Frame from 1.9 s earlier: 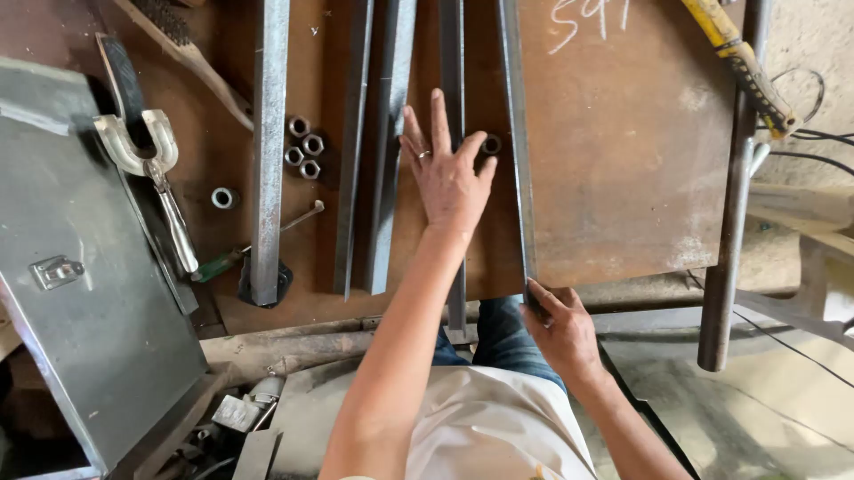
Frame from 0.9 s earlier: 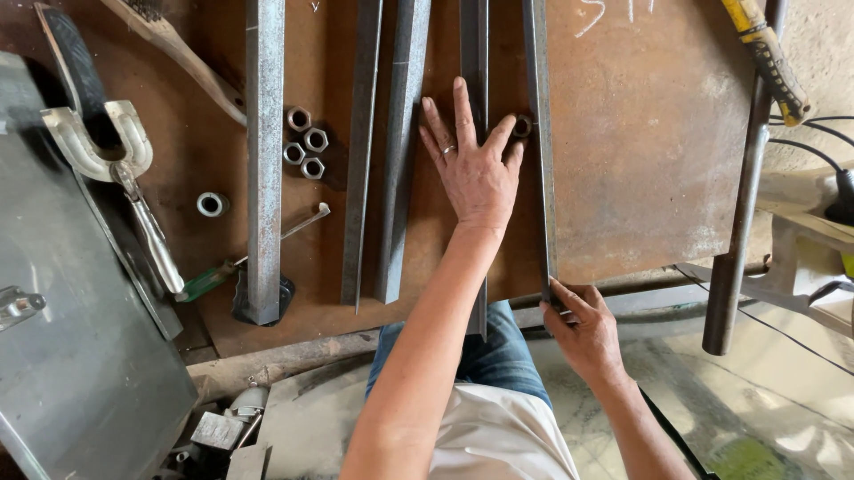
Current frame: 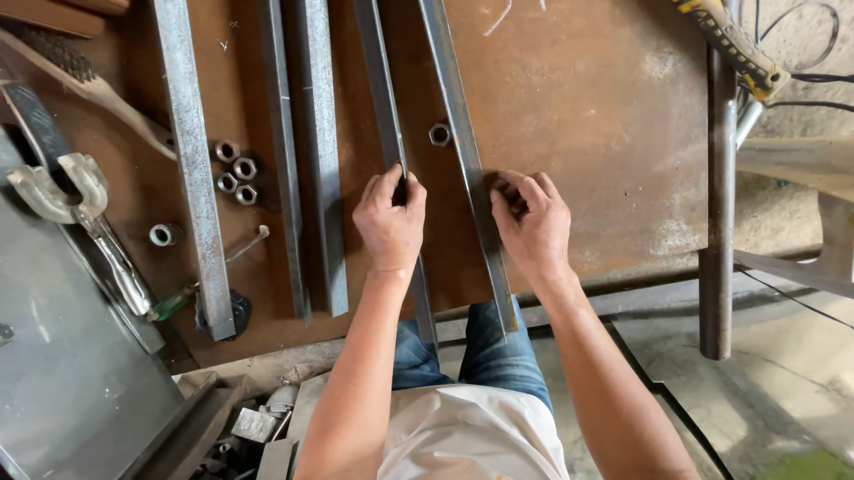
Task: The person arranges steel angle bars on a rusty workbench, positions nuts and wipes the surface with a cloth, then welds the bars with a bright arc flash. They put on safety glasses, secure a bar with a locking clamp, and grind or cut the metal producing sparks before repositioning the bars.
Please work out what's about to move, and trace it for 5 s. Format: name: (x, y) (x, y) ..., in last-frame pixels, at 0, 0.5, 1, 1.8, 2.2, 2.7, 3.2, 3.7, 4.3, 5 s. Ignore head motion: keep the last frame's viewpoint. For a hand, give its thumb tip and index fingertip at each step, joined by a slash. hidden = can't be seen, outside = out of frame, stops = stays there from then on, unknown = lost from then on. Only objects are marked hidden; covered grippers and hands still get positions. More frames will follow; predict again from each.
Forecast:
dark steel angle bar: (390, 136) (408, 137) (417, 138) (418, 135) (422, 138) stops
left hand: (411, 173)/(401, 166) (428, 173)/(419, 166) (438, 172)/(429, 162) (439, 175)/(428, 163) (390, 79)/outside outside outside outside outside outside
right hand: (497, 195)/(501, 175) (492, 198)/(498, 170) (492, 201)/(498, 170) (491, 199)/(497, 170) (457, 213)/(496, 184) (447, 218)/(478, 200) (457, 230)/(494, 212) (477, 308)/(514, 289) (475, 311)/(511, 289) (484, 333)/(516, 311)

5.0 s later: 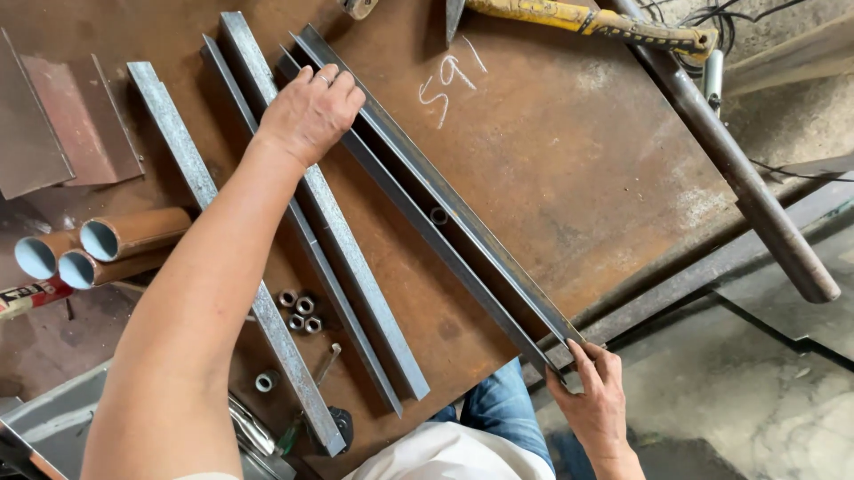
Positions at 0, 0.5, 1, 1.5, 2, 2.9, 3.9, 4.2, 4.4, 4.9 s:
dark steel angle bar with rusty edge: (451, 204) (450, 204) (450, 204) (452, 202) (450, 202) (451, 201) (459, 198) (444, 188) stops
galvanized steel angle bar: (233, 247) (233, 247) (233, 247) (233, 247) (233, 247) (233, 247) (233, 247) (242, 297) (243, 301) (232, 289)
left hand: (342, 105)/(345, 99) (338, 105)/(347, 97) (336, 103)/(346, 96) (335, 105)/(347, 97) (338, 102)/(337, 104) (338, 100)/(341, 100) (227, 366)/(209, 352) (313, 469)/(295, 434) (327, 417)/(305, 437) (305, 409)/(281, 420)
right hand: (552, 369)/(571, 338) (555, 366)/(570, 337) (556, 366)/(569, 338) (556, 365)/(570, 338) (557, 365)/(571, 338) (556, 367)/(571, 339) (556, 373)/(562, 360) (460, 451)/(459, 434) (481, 448)/(480, 429) (591, 439)/(588, 416)

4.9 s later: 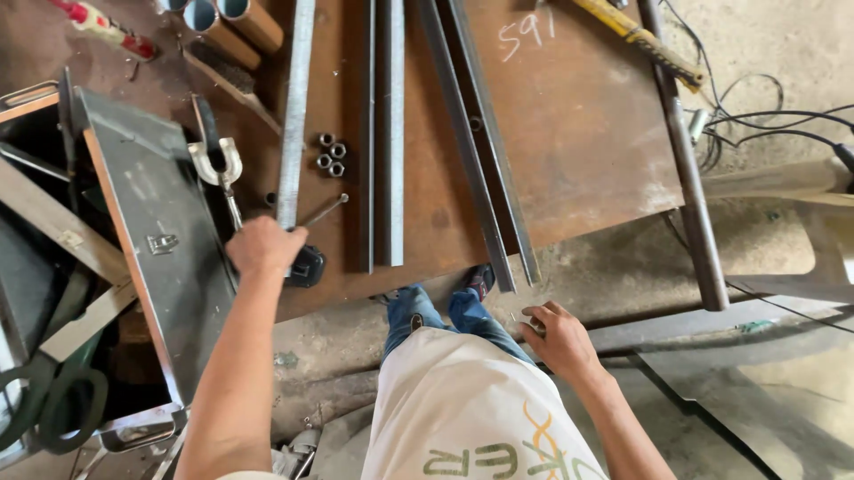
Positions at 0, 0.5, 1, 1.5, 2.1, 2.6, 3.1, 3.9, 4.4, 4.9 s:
steel hex nut: (475, 124) (475, 124) (475, 124) hidden hidden (489, 129) (482, 161) hidden hidden hidden
crumpled white cloth: hidden hidden hidden hidden hidden outside outside (559, 143) (599, 243) (699, 207)
left hand: (301, 232)/(273, 236) (330, 277)/(292, 241) (379, 231)/(359, 215) (474, 131)/(466, 119) (475, 126)/(470, 121) (500, 132)/(486, 129) (481, 161)/(486, 148) (558, 156)/(560, 157) (576, 217)/(566, 213) (639, 164)/(649, 182)
right hand: (523, 327)/(526, 314) (531, 321)/(532, 310) (519, 296)/(520, 285) (537, 281)/(539, 271) (565, 246)/(562, 235) (562, 103)/(563, 95) outside (571, 139)/(570, 144) (600, 205)/(591, 201) (710, 172)/(708, 165)

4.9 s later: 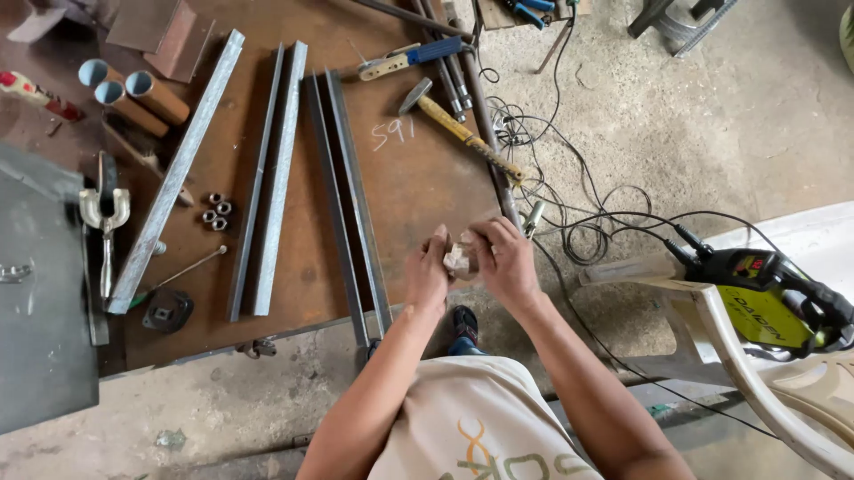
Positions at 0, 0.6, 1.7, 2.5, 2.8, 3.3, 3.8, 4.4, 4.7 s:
steel hex nut: hidden hidden hidden hidden hidden hidden (446, 255) (454, 241) (461, 243)
crumpled white cloth: (458, 259) (472, 234) (457, 242) (445, 225) (417, 230) (395, 262) stops
small torn white cloth scrap: hidden hidden hidden (501, 233) (488, 234) (456, 247) (460, 244) stops
left hand: (441, 230)/(454, 246) (439, 206)/(446, 228) (458, 229)/(458, 243) (435, 212)/(432, 222) (444, 226)/(442, 229) (444, 241)/(447, 253) (433, 230)/(459, 231) (445, 245)/(459, 242) (450, 246)/(460, 241)
right hand: (472, 235)/(472, 230) (503, 235)/(502, 210) (487, 269)/(487, 261) (513, 229)/(505, 226) (502, 231)/(495, 226) (464, 252)/(457, 249) (456, 265)/(451, 253) (469, 247)/(467, 232) (473, 248)/(469, 237)

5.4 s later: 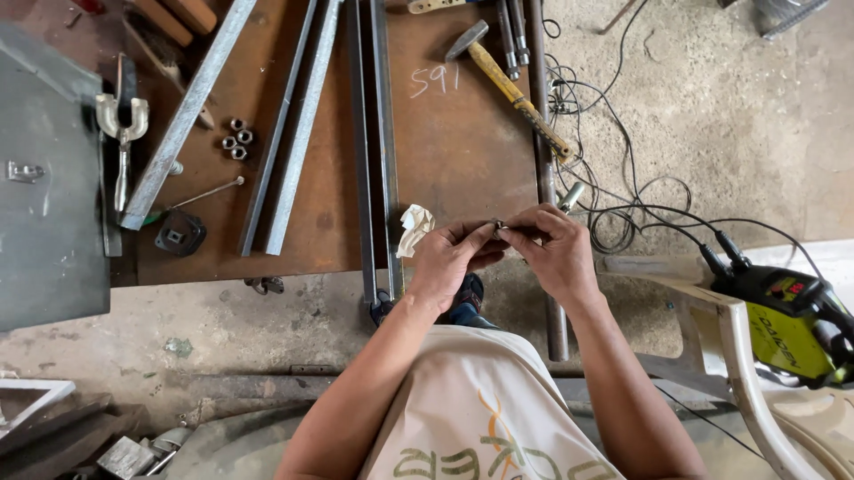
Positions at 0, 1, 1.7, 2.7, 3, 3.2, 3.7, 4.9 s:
steel hex nut: (498, 227) (483, 237) (496, 237) (487, 225) (483, 221) stops
small torn white cloth scrap: (502, 227) (487, 238) (497, 240) (489, 226) (485, 222) (485, 223) (478, 228) (479, 218)
left hand: (484, 228)/(496, 227) (479, 242)/(490, 235) (484, 244)/(495, 242) (467, 231)/(481, 226) (466, 229)/(478, 226) (467, 230)/(477, 225) (466, 232)/(470, 234) (460, 226)/(468, 224)
right hand: (504, 236)/(507, 224) (495, 245)/(488, 225) (506, 240)/(498, 230) (489, 237)/(493, 217) (489, 236)/(490, 217) (489, 237)/(492, 216) (483, 242)/(483, 221) (483, 230)/(483, 220)

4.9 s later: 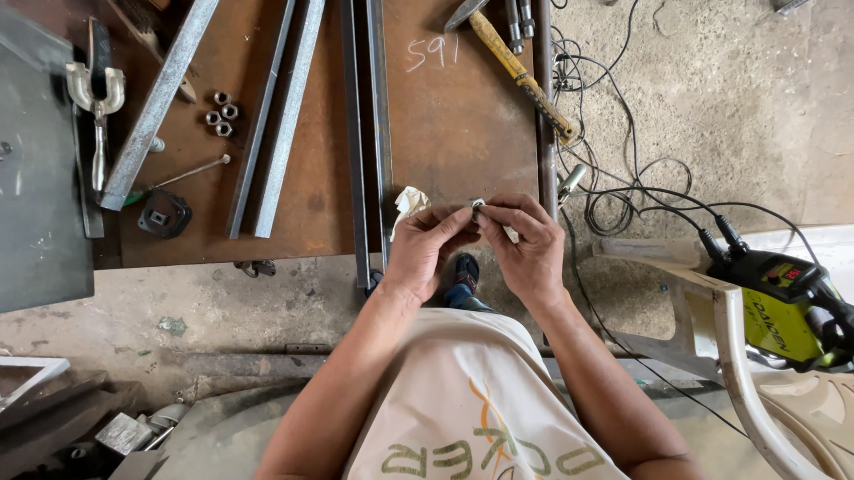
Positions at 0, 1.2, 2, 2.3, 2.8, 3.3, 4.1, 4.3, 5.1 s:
steel hex nut: (478, 208) (402, 206) (410, 193) (370, 171) (361, 138) (360, 107) stops
small torn white cloth scrap: (478, 204) (403, 206) hidden hidden hidden (361, 107) (361, 108) (361, 109) hidden
left hand: (458, 213)/(466, 210) (385, 214)/(395, 212) (400, 193)/(409, 197) (369, 172)/(377, 178) (349, 142)/(357, 145) (329, 147)/(331, 151) stops
right hand: (482, 218)/(482, 207) (403, 225)/(403, 195) (412, 210)/(408, 180) (373, 184)/(370, 154) (362, 150)/(363, 123) (366, 120)/(364, 95) (363, 119)/(362, 100) (362, 120)/(362, 101) (361, 121)/(357, 86)

